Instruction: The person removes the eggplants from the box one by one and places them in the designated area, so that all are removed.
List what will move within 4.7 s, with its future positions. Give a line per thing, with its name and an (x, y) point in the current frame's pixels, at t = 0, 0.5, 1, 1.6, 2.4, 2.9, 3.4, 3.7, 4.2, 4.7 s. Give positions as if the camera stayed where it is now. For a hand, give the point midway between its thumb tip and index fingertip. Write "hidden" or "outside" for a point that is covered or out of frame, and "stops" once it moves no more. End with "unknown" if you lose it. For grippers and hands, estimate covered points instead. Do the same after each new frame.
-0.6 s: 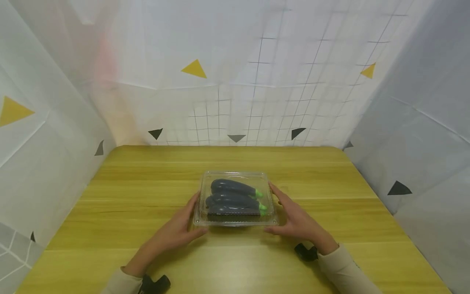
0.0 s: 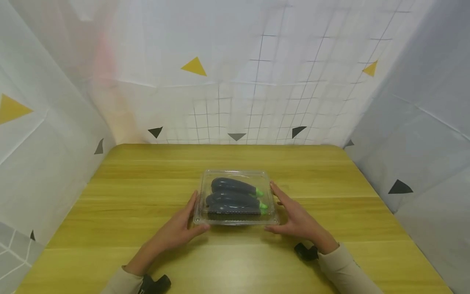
right hand: (273, 206) (273, 206) (273, 207) (274, 207) (273, 207) (274, 205) (275, 205) (274, 203) (282, 194) (279, 198)

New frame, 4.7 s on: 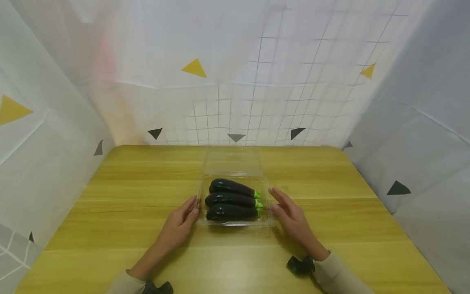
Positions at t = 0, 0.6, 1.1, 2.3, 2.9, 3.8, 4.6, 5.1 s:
dark purple eggplant: (232, 199) (232, 199) (232, 199) (232, 200) (232, 199) (238, 191) (258, 172) (265, 166)
right hand: (279, 198) (276, 198) (269, 188) (247, 199) (246, 199) (253, 191) (271, 172) (277, 166)

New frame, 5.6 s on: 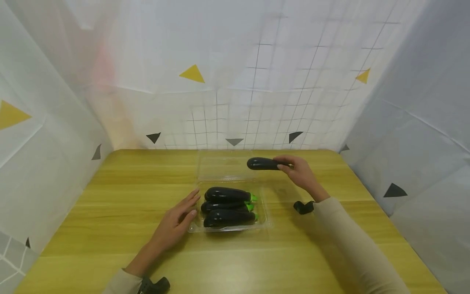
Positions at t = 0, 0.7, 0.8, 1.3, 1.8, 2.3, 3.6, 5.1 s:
dark purple eggplant: (268, 164) (274, 160) (275, 159) (278, 158) (278, 161) (278, 164) stops
right hand: (281, 163) (286, 157) (287, 157) (290, 156) (290, 159) (289, 162) (289, 163) (268, 160)

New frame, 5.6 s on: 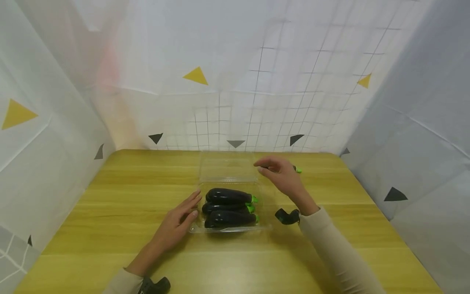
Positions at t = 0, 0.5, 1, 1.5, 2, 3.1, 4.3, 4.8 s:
dark purple eggplant: (230, 196) (230, 196) (230, 196) (230, 196) (230, 196) (230, 196) (239, 189) (246, 183)
right hand: (261, 167) (252, 176) (246, 184) (241, 190) (239, 195) (238, 196) (247, 189) (255, 184)

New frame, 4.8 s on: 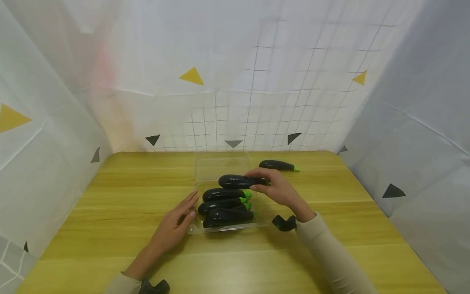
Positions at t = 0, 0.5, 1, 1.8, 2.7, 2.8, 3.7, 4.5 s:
dark purple eggplant: (244, 182) (252, 176) (264, 171) (274, 168) (280, 171) stops
right hand: (252, 183) (261, 177) (273, 171) (284, 168) (290, 171) stops

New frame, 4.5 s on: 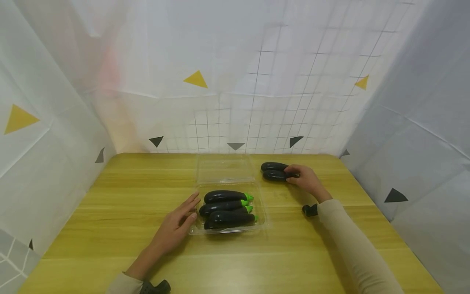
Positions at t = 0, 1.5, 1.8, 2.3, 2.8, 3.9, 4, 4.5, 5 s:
right hand: (290, 176) (290, 175) (288, 173) (281, 171) (272, 173) (246, 194) (244, 197) (239, 204) (238, 210)

